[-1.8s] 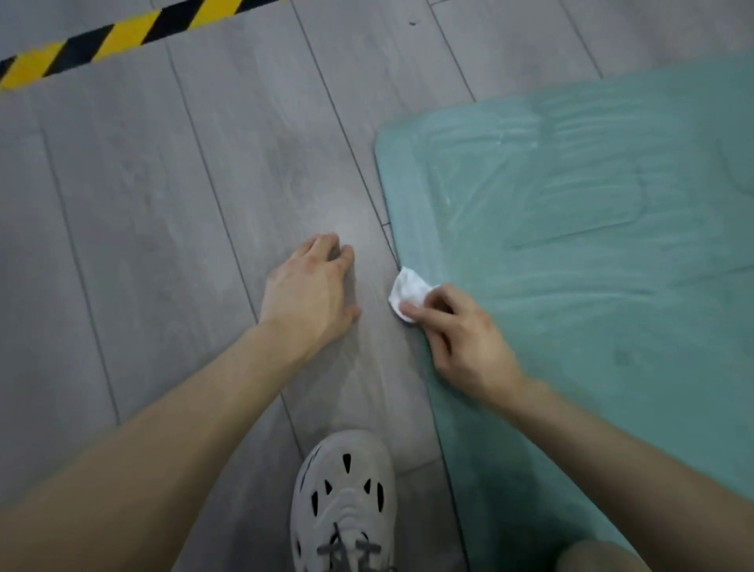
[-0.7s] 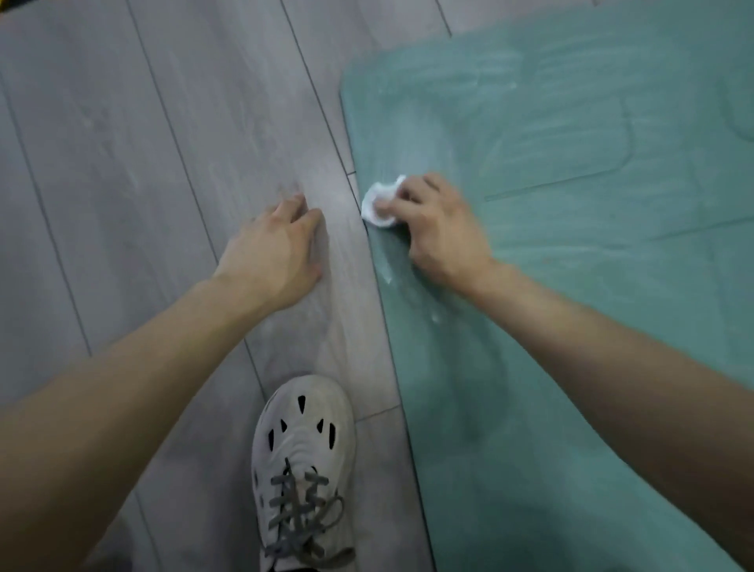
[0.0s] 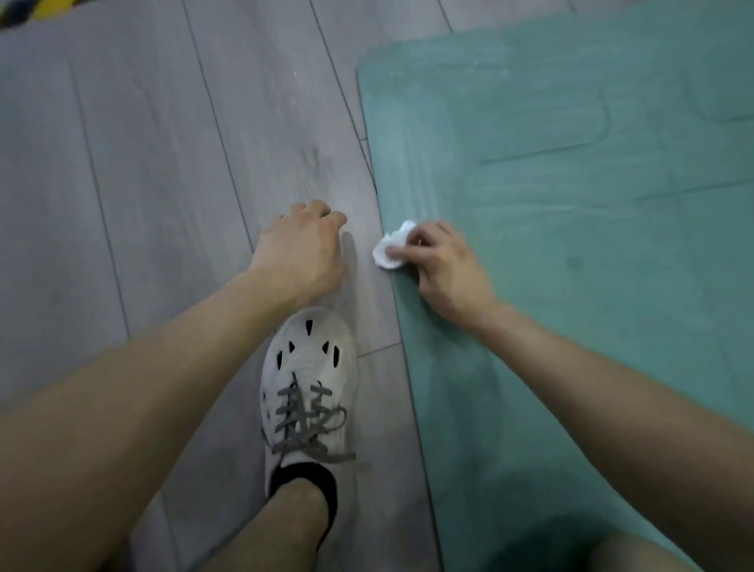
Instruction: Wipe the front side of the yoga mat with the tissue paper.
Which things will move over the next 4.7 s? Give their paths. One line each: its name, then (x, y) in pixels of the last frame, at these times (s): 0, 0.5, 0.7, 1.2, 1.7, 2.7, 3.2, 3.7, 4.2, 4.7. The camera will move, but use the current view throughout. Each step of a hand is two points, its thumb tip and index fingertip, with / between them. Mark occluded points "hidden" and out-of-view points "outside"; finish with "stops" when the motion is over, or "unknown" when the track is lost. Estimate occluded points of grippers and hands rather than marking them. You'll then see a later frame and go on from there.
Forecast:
white tissue paper: (394, 246) (389, 208) (393, 233) (418, 301) (443, 327) (481, 322) (502, 207) (517, 276) (527, 252) (584, 196)
left hand: (337, 252)/(334, 228) (331, 263)/(342, 241) (327, 262)/(339, 241) (382, 279)/(393, 251) (382, 281)/(384, 249) (441, 291)/(445, 254) (433, 293)/(439, 255) (447, 290)/(453, 255) (494, 242)/(496, 212) (563, 161)/(558, 145)
right hand: (419, 255)/(394, 248) (403, 218)/(387, 215) (411, 246)/(391, 238) (431, 316)/(420, 308) (478, 343)/(446, 330) (511, 339)/(478, 326) (519, 223)/(496, 217) (544, 297)/(516, 279) (549, 271)/(522, 257) (586, 214)/(578, 196)

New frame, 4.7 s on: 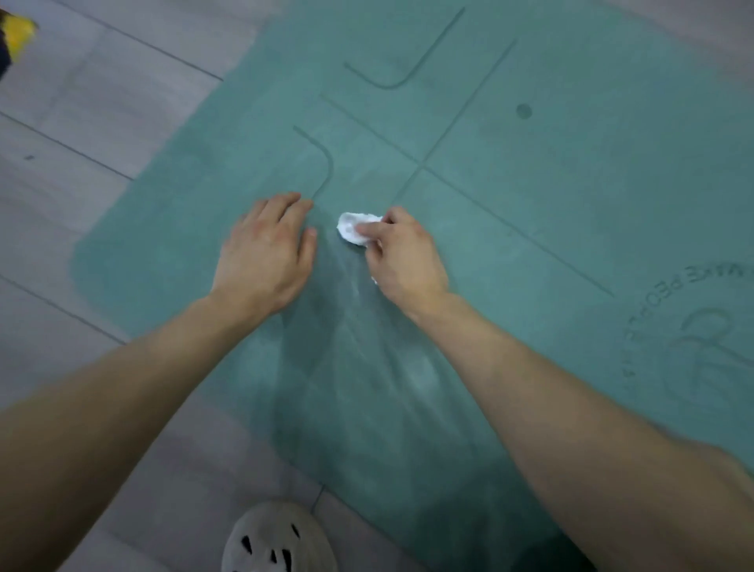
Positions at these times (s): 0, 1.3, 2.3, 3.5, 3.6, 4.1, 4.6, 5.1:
white tissue paper: (358, 229) (493, 251) (418, 158) (653, 317) (648, 308) (622, 269) (478, 397) (462, 481)
left hand: (311, 227)/(301, 206) (362, 196)/(360, 189) (361, 207)/(361, 186) (461, 244)/(453, 215) (471, 254)/(468, 229) (425, 254)/(423, 232) (421, 377)/(415, 351) (433, 486)/(416, 444)
right hand: (372, 242)/(355, 230) (493, 263)/(491, 247) (416, 200)/(426, 154) (640, 354)/(650, 319) (618, 341)/(638, 302) (612, 308)/(615, 271) (507, 414)/(467, 395) (498, 497)/(452, 489)

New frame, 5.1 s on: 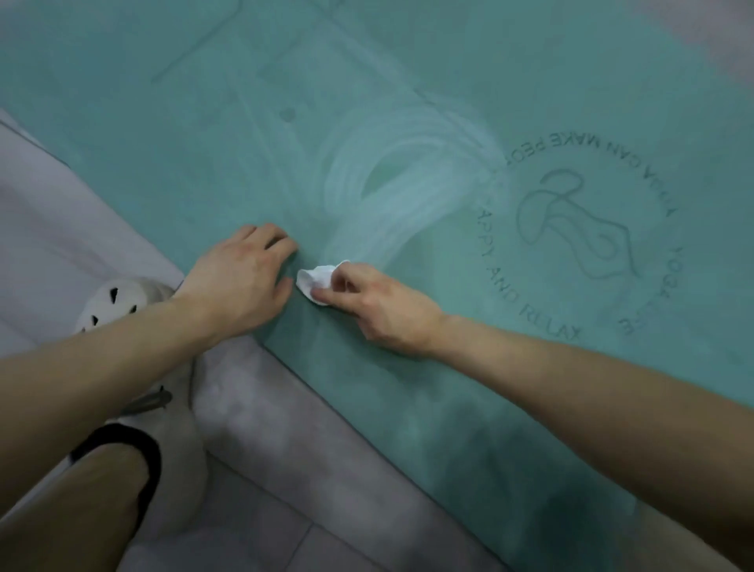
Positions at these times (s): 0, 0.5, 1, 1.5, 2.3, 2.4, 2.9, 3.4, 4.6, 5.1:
white tissue paper: (318, 282) (302, 240) (321, 240) (328, 79) (278, 122) (245, 94) (310, 312) (179, 154) (153, 232) (260, 315)
left hand: (288, 278)/(285, 255) (267, 280)/(261, 259) (263, 289)/(260, 265) (262, 279)/(261, 266) (247, 277)/(251, 261) (233, 282)/(235, 266) (225, 284)/(227, 274) (179, 264)/(182, 251) (132, 236)/(145, 189) (174, 241)/(148, 189)
right hand: (351, 304)/(307, 288) (328, 268)/(295, 244) (354, 268)/(318, 246) (359, 92)/(338, 86) (300, 137)/(279, 139) (272, 105)/(252, 113) (346, 322)/(311, 325) (206, 161)/(185, 170) (175, 230)/(158, 241) (288, 309)/(256, 320)

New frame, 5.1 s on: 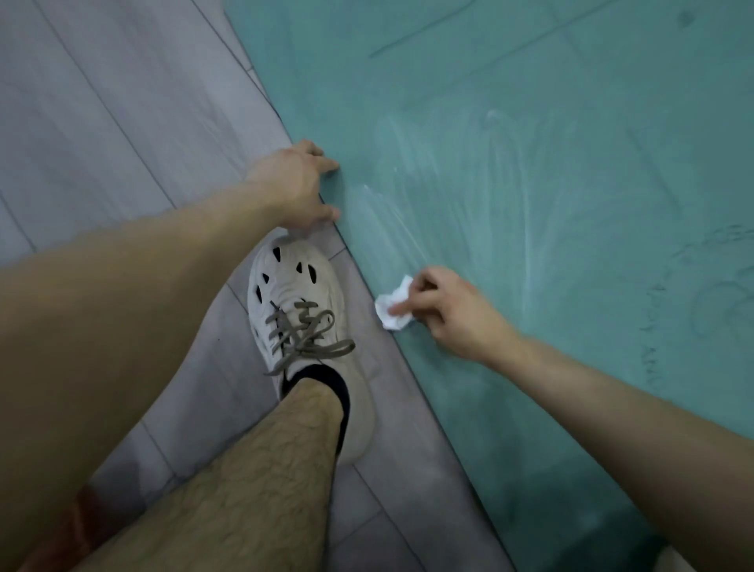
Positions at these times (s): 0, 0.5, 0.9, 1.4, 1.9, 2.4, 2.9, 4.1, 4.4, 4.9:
white tissue paper: (395, 307) (423, 340) (389, 203) (458, 364) (476, 311) (622, 211) (616, 225) (603, 311) (591, 325) (588, 339)
left hand: (344, 214)/(335, 158) (349, 212)/(335, 161) (361, 212)/(337, 176) (392, 241)/(379, 207) (468, 243)/(485, 215) (521, 274)/(534, 197) (571, 268)/(533, 196) (546, 238)/(532, 212) (579, 325)/(580, 302) (582, 328)/(576, 339)
right hand: (421, 311)/(390, 310) (458, 347)/(422, 347) (411, 213)/(390, 211) (491, 380)/(459, 376) (505, 330)/(483, 319) (645, 234)/(642, 207) (643, 276)/(649, 218) (647, 313)/(643, 317) (636, 335)/(623, 330) (640, 368)/(635, 379)

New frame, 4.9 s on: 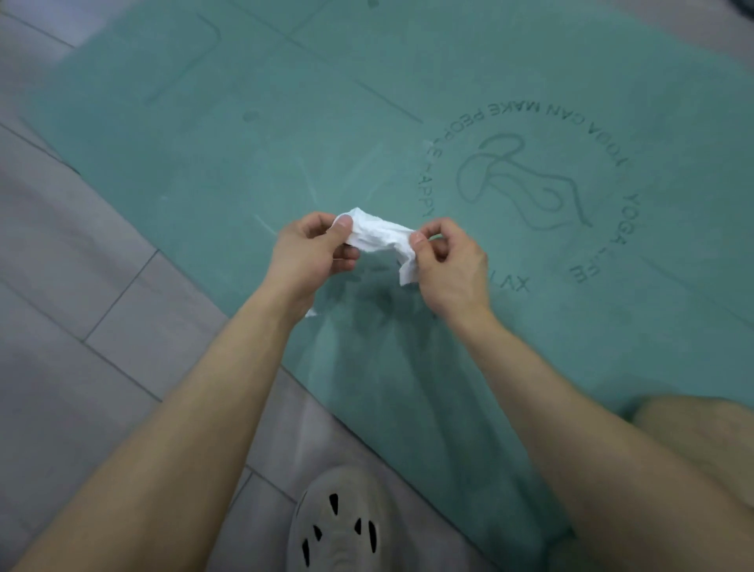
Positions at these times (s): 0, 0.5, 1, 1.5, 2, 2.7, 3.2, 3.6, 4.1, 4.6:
white tissue paper: (382, 238) (400, 255) (391, 250) (382, 269) (405, 189) (341, 204) (318, 237) (388, 193) (442, 192) (459, 149)
left hand: (348, 223)/(350, 234) (394, 243)/(396, 248) (359, 242)/(369, 239) (317, 233)/(320, 211) (305, 216)/(292, 185) (286, 260)/(298, 164) (292, 255)/(297, 159) (286, 261)/(287, 170) (302, 243)/(327, 210) (308, 232)/(331, 208)
right hand: (416, 238)/(418, 248) (428, 257)/(429, 263) (420, 248)/(424, 262) (456, 237)/(463, 202) (388, 207)/(383, 174) (325, 234)/(317, 196) (297, 277)/(294, 229) (346, 222)/(370, 182) (400, 227)/(424, 184) (408, 172)/(440, 136)

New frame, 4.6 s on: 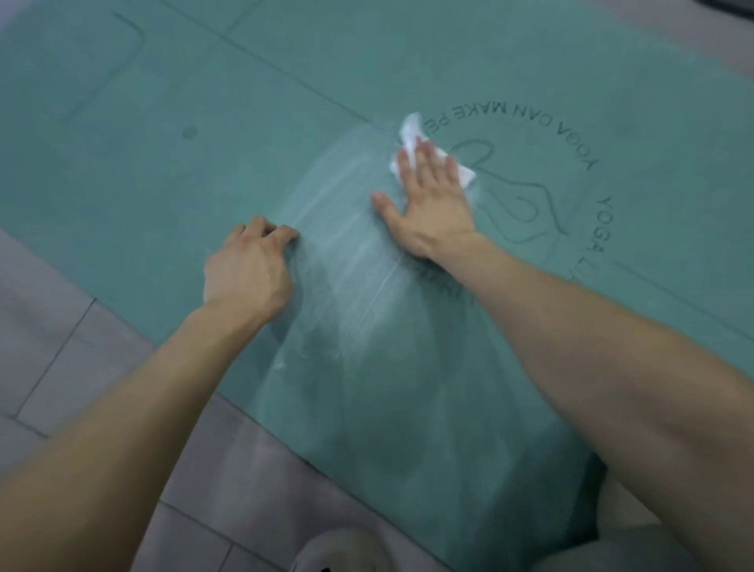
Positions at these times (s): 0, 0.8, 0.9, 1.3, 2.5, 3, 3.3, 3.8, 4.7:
white tissue paper: (426, 159) (307, 336) (342, 322) (269, 331) (275, 404) (320, 197) (243, 241) (305, 259) (340, 348)
left hand: (270, 265)/(293, 233) (234, 270)/(217, 232) (206, 287)/(169, 242) (180, 279)/(164, 242) (166, 294)/(157, 256) (159, 292)/(157, 254) (156, 297)/(157, 259) (169, 293)/(166, 258) (324, 271)/(329, 251)
right hand: (374, 191)/(405, 147) (296, 396)/(282, 337) (328, 376)/(316, 318) (256, 391)/(243, 333) (272, 462)/(238, 413) (283, 231)/(302, 189) (232, 283)/(221, 236) (290, 320)/(283, 261) (341, 411)/(318, 360)

